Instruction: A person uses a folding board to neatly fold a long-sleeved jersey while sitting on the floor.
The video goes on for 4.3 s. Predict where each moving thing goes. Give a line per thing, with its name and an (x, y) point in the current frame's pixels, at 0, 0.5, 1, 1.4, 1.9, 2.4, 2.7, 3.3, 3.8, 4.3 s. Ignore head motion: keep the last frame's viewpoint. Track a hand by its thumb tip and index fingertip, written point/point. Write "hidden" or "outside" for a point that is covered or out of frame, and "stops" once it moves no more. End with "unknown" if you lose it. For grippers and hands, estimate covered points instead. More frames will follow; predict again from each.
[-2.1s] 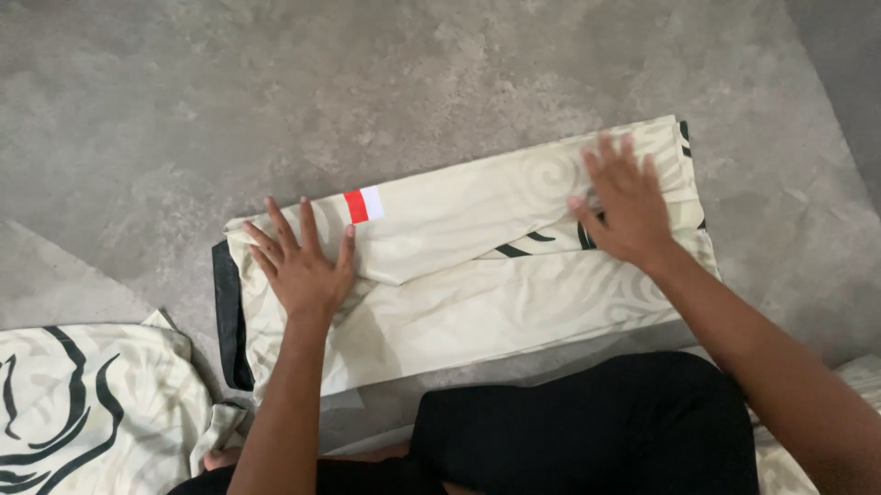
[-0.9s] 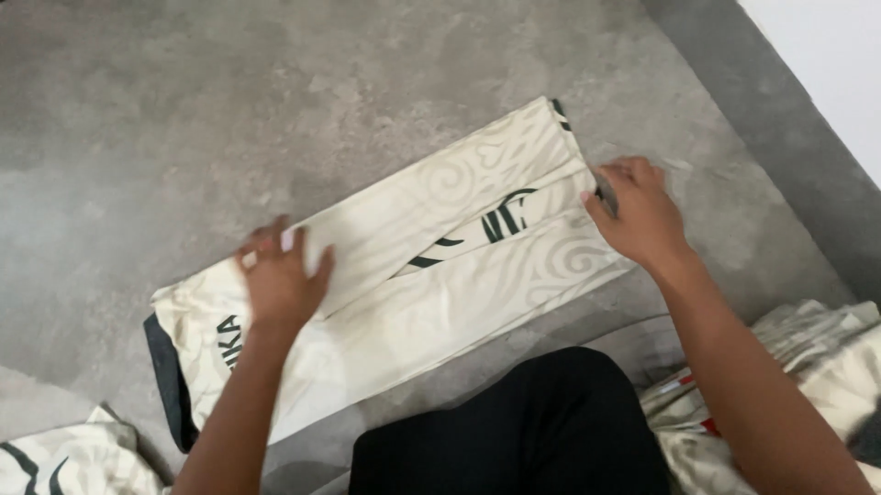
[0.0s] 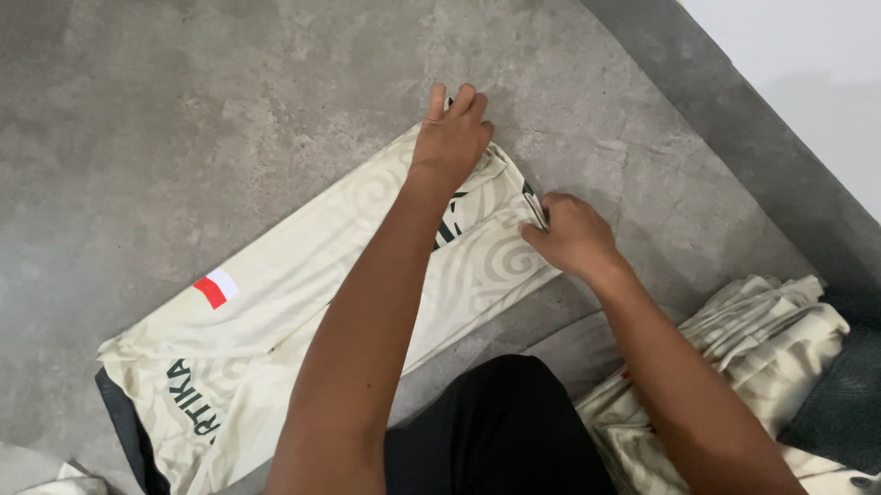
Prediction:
cream patterned jersey with dark collar: (337, 305) (286, 329) (283, 325) (288, 324) stops
left hand: (460, 136)/(464, 139) (343, 197)/(354, 196) (300, 231)/(311, 226) (406, 286)/(367, 243) (467, 346)/(458, 294) (379, 249)/(339, 217) (359, 243)/(311, 209) (354, 238)/(313, 207) stops
right hand: (529, 230)/(545, 226) (427, 308)/(416, 291) (370, 345)/(361, 330) (352, 235)/(337, 213) (330, 223)/(317, 181) (345, 226)/(315, 184) (333, 221)/(312, 185) (431, 171)/(440, 155) (396, 235)/(409, 195) (416, 262)/(394, 203)

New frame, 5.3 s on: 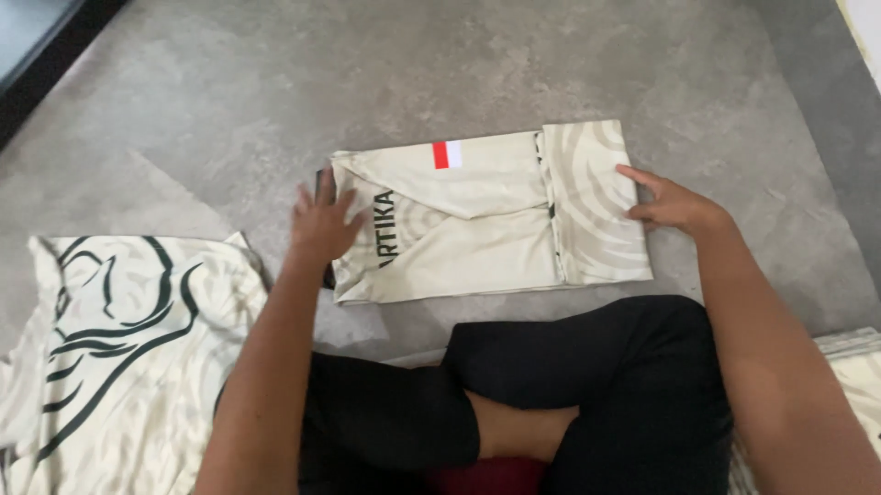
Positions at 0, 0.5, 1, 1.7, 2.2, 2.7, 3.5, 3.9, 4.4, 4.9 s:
cream patterned jersey with dark collar: (485, 214) (473, 226) (410, 232) (367, 233) (363, 236) (411, 242) (421, 239) (425, 232) (404, 214) (404, 214)
left hand: (362, 218)/(350, 193) (317, 250)/(309, 242) (307, 256)/(300, 247) (303, 246)/(308, 251) (367, 267)/(370, 262) (368, 262)/(370, 251) (362, 206)/(355, 199) (362, 202)/(357, 199) (438, 231)/(427, 193) (435, 222)/(421, 188)
right hand: (628, 214)/(622, 169) (605, 213)/(591, 162) (442, 227)/(427, 180) (310, 242)/(314, 202) (376, 179)/(379, 149) (483, 215)/(504, 202) (495, 184)/(495, 168) (508, 176)/(511, 165) (433, 222)/(425, 190) (444, 212)/(446, 180)

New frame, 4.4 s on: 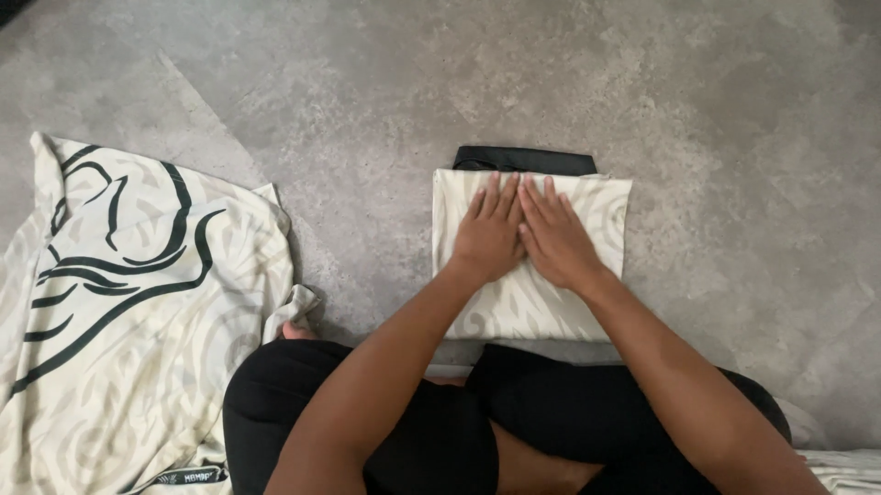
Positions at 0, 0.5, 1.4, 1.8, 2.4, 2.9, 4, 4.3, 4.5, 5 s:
left hand: (522, 238)/(519, 191) (523, 228)/(515, 184) (504, 202)/(490, 167) (504, 205)/(483, 166) (494, 192)/(472, 150) (497, 192)/(472, 158) (532, 295)/(523, 212) (528, 291)/(508, 208) (528, 293)/(507, 212) (510, 279)/(508, 216)
right hand: (524, 230)/(523, 190) (536, 220)/(545, 181) (506, 226)/(510, 187) (511, 219)/(517, 185) (602, 186)/(638, 164) (575, 215)/(591, 177) (519, 220)/(539, 175) (518, 212)/(538, 169) (522, 208)/(543, 168) (499, 272)/(505, 229)

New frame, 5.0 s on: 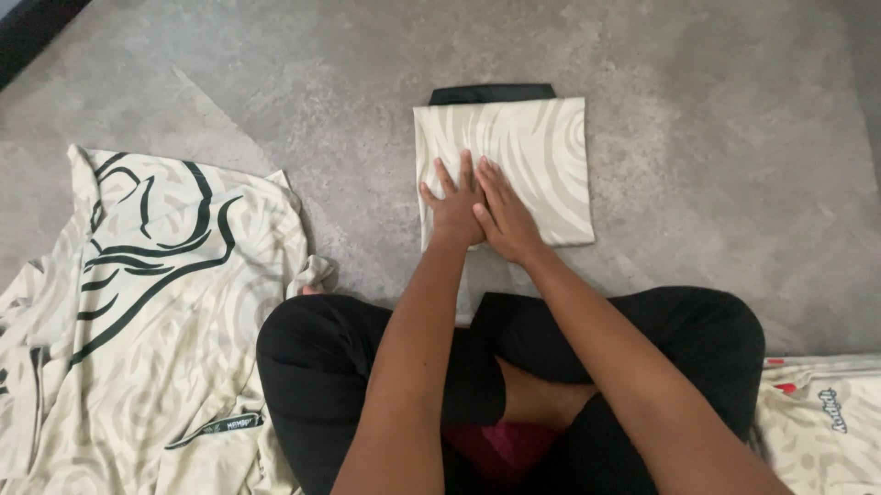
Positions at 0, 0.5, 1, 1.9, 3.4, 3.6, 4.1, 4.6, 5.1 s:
left hand: (489, 221)/(480, 166) (510, 239)/(485, 169) (490, 211)/(470, 175) (470, 227)/(437, 197) (473, 160)/(448, 126) (462, 145)/(427, 118) (467, 157)/(439, 125) (480, 185)/(460, 154) (499, 223)/(482, 182)
right hand: (476, 206)/(477, 170) (532, 201)/(542, 171) (535, 205)/(544, 173) (531, 227)/(541, 196) (536, 154)/(545, 124) (556, 141)/(577, 119) (546, 149)/(565, 124) (518, 189)/(518, 161) (506, 222)/(514, 187)

